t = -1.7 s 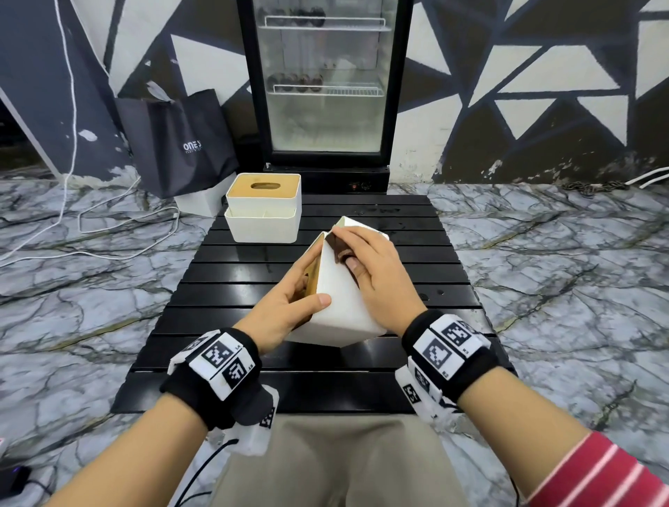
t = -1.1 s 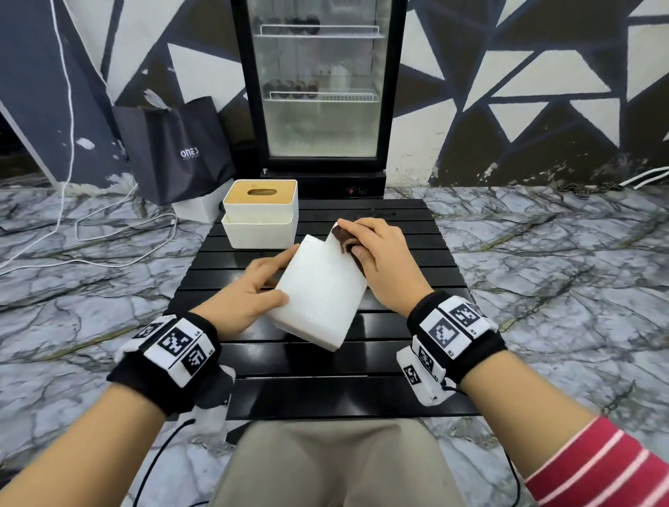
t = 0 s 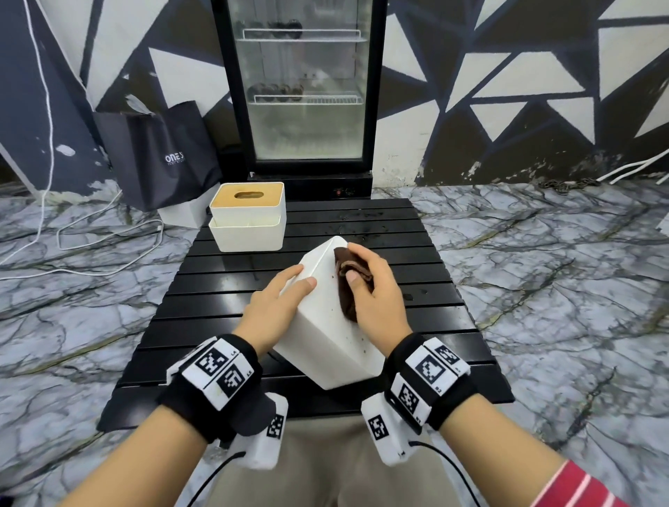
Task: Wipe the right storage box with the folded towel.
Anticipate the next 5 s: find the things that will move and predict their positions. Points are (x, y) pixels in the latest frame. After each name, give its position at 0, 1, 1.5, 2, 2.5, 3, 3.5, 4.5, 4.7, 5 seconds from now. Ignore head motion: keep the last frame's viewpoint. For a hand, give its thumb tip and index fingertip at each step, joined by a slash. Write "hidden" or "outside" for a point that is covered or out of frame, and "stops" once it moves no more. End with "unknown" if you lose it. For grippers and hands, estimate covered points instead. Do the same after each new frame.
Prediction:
white storage box with wooden lid: (327, 314) (335, 316) (336, 316) (335, 312) (338, 310) (342, 311) stops
folded brown towel: (349, 279) (318, 281) (342, 259) (351, 250) (372, 282) (368, 297) (360, 298) (348, 276) (359, 262) (385, 284)
left hand: (314, 275)/(310, 265) (312, 278)/(317, 261) (320, 280)/(323, 258) (326, 276)/(328, 252) (318, 280)/(318, 257) (326, 279)/(316, 258) (326, 284)/(322, 264) (337, 283)/(329, 256) stops
right hand: (351, 273)/(345, 246) (327, 294)/(319, 260) (349, 274)/(345, 242) (357, 263)/(355, 232) (378, 293)/(377, 263) (371, 309)/(371, 279) (364, 310)/(363, 276) (353, 289)/(350, 251) (363, 274)/(360, 241) (386, 292)/(388, 262)

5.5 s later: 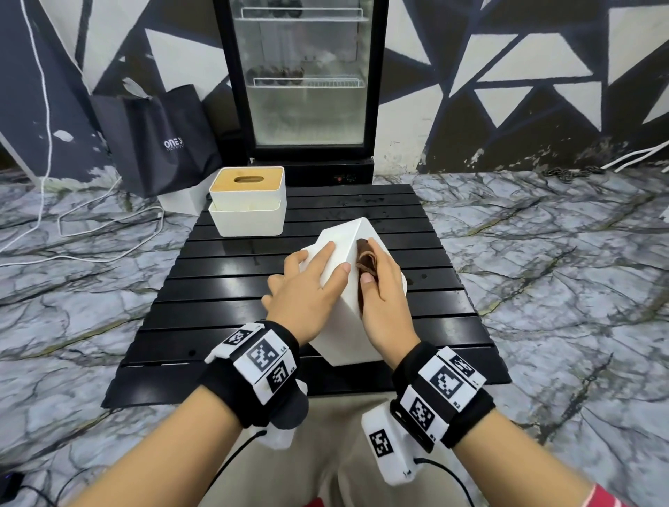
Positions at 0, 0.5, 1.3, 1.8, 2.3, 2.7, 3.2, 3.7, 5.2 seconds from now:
white storage box with wooden lid: (347, 295) (340, 300) (325, 303) (332, 299) (350, 296) (347, 273) (327, 290) stops
folded brown towel: (366, 261) (392, 243) (343, 263) (357, 249) (404, 248) (423, 234) (399, 238) (362, 233) (348, 246)
left hand: (348, 264)/(336, 239) (357, 305)/(334, 247) (347, 306)/(318, 248) (349, 308)/(319, 250) (375, 281)/(349, 233) (354, 273)/(325, 209) (308, 329)/(277, 248) (322, 286)/(301, 240) (327, 288)/(311, 248)
right hand: (367, 274)/(366, 240) (393, 252)/(389, 216) (346, 264)/(327, 245) (365, 252)/(343, 235) (404, 245)/(391, 230) (421, 229)/(410, 215) (403, 239)/(388, 222) (363, 235)/(351, 215) (352, 243)/(343, 228)

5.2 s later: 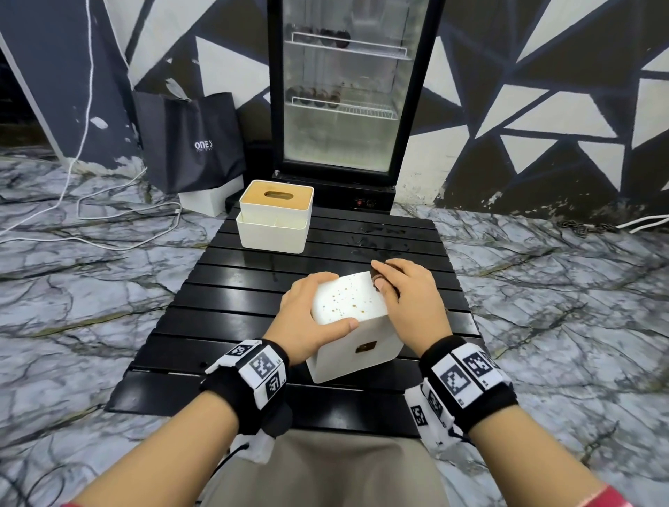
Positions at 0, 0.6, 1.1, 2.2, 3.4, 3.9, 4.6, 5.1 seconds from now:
white storage box with wooden lid: (351, 324) (348, 327) (352, 327) (368, 334) (374, 336) (372, 334) stops
folded brown towel: (377, 281) (376, 282) (366, 288) (369, 298) (373, 315) (372, 310) (386, 260) (374, 302)
left hand: (357, 325)/(343, 280) (358, 326)/(344, 279) (359, 325)/(343, 278) (361, 318)/(362, 291) (374, 323)/(366, 284) (367, 314)/(364, 285) (362, 314)/(364, 285) (365, 319)/(363, 288)
right hand: (382, 279)/(374, 262) (382, 291)/(368, 268) (372, 296)/(356, 276) (379, 300)/(362, 279) (385, 316)/(364, 297) (383, 311)/(360, 291) (393, 262)/(376, 246) (383, 307)/(363, 285)

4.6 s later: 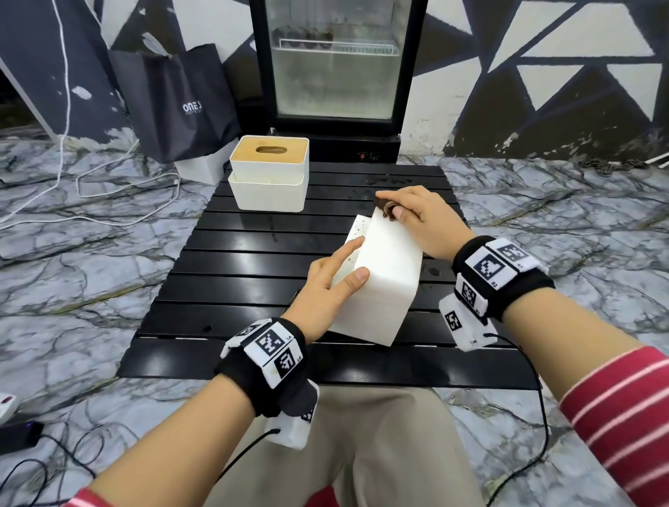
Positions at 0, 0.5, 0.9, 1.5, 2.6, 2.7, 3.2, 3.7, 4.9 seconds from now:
white storage box with wooden lid: (374, 278) (374, 282) (375, 281) (379, 273) (344, 271) (339, 270) (346, 270) (352, 284) (355, 283)
folded brown towel: (388, 207) (376, 252) (375, 253) (387, 202) (430, 269) (429, 288) (428, 257) (415, 258) (391, 252)
left hand: (364, 265)/(364, 234) (367, 271)/(363, 237) (368, 270)/(363, 236) (370, 274)/(367, 236) (311, 248)/(287, 216) (313, 241)/(286, 212) (328, 250)/(302, 212) (353, 241)/(317, 213) (373, 256)/(344, 211)
right hand: (396, 208)/(376, 193) (386, 256)/(363, 235) (387, 252)/(362, 234) (395, 201)/(378, 189) (420, 240)/(399, 236) (419, 264)/(398, 260) (420, 224)/(402, 221) (412, 254)/(403, 244) (386, 253)/(378, 233)

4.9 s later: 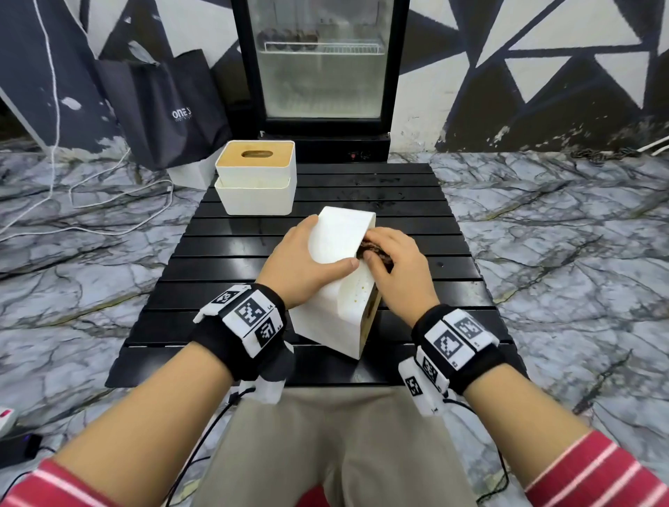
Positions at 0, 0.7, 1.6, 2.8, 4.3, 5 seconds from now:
folded brown towel: (373, 252) (375, 252) (381, 303) (360, 303) (417, 314) (407, 359)
left hand: (354, 257)/(325, 214) (355, 260)/(319, 211) (362, 248)/(311, 214) (353, 258)/(325, 225) (353, 257)/(324, 223) (315, 238)/(312, 207)
right hand: (368, 253)/(360, 234) (375, 255)/(365, 236) (372, 293)/(363, 271) (356, 289)/(348, 265) (410, 309)/(398, 292) (373, 278)/(360, 257)

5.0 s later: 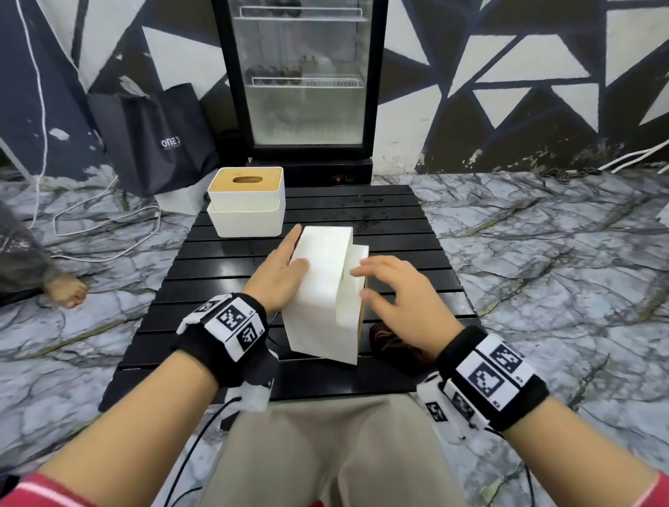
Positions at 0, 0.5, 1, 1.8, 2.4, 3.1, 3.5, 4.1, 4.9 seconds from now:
white storage box with wooden lid: (324, 295) (318, 291) (301, 298) (297, 311) (303, 315) (307, 313) (309, 317) (314, 325) (316, 322)
folded brown towel: (389, 342) (389, 342) (389, 342) (389, 342) (389, 342) (382, 341) (381, 344) (344, 283) (326, 308)
left hand: (306, 256)/(302, 228) (273, 257)/(284, 253) (277, 279)/(254, 260) (271, 341)/(253, 288) (282, 355)/(259, 300) (298, 300)/(265, 266) (299, 304)/(268, 268) (317, 312)/(278, 264) (313, 307)/(273, 261)
right hand: (361, 290)/(348, 271) (350, 287)/(337, 277) (317, 295)/(336, 253) (332, 342)/(342, 295) (336, 354)/(342, 316) (382, 352)/(366, 324) (390, 348)/(368, 336) (355, 287)/(337, 269) (354, 311)/(330, 297)

